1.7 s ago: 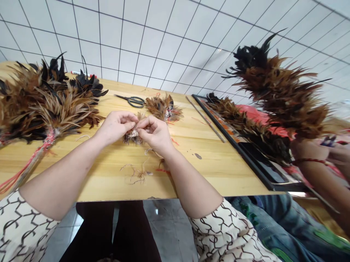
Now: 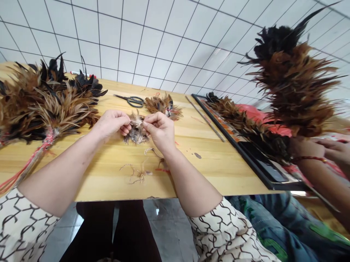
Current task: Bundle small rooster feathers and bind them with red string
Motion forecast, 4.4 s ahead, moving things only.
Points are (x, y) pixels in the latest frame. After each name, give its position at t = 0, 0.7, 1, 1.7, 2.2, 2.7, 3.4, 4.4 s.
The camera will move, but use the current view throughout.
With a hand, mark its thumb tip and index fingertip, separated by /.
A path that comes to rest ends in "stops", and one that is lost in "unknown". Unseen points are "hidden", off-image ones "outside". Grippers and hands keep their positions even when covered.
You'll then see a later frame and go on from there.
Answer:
small light-brown feather bundle: (137, 121) (135, 121) (137, 122) (146, 110) (143, 102) (150, 110) (173, 100) (164, 103)
left hand: (129, 124)/(131, 123) (129, 117)/(127, 114) (133, 120)/(131, 117) (137, 112)/(128, 116) (138, 119)/(133, 123) (137, 126)/(136, 132) (131, 120)/(131, 124) (124, 121)/(122, 123)
right hand: (142, 122)/(148, 124) (139, 123)/(144, 127) (142, 121)/(148, 125) (142, 118)/(147, 124) (142, 115)/(147, 119) (139, 118)/(142, 125) (165, 104)/(170, 112) (162, 115)/(160, 114)

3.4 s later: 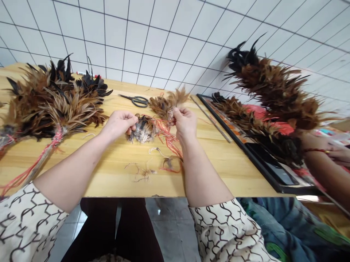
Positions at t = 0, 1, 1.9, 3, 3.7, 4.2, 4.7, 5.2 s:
small light-brown feather bundle: (177, 100) (168, 103) (170, 105) stops
thin binding string: hidden hidden hidden hidden hidden (150, 134) (148, 129) (140, 127)
left hand: (135, 119)/(135, 124) (128, 121)/(126, 123) (129, 126)/(127, 126) (121, 121)/(119, 123) (114, 112)/(113, 114) (116, 111)/(116, 115) (114, 112)/(114, 110) (141, 125)/(136, 126)
right hand: (169, 105)/(174, 112) (166, 115)/(164, 114) (138, 130)/(135, 128) (132, 133)/(128, 126) (149, 115)/(148, 118) (146, 133)/(155, 135) (149, 132)/(152, 135) (139, 124)/(143, 129)

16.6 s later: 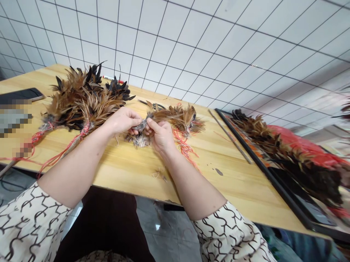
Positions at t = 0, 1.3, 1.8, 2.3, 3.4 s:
left hand: (144, 123)/(144, 128) (150, 121)/(147, 117) (153, 121)/(147, 117) (152, 124)/(148, 116) (149, 119)/(141, 119)
right hand: (144, 115)/(151, 131) (148, 112)/(153, 121) stops

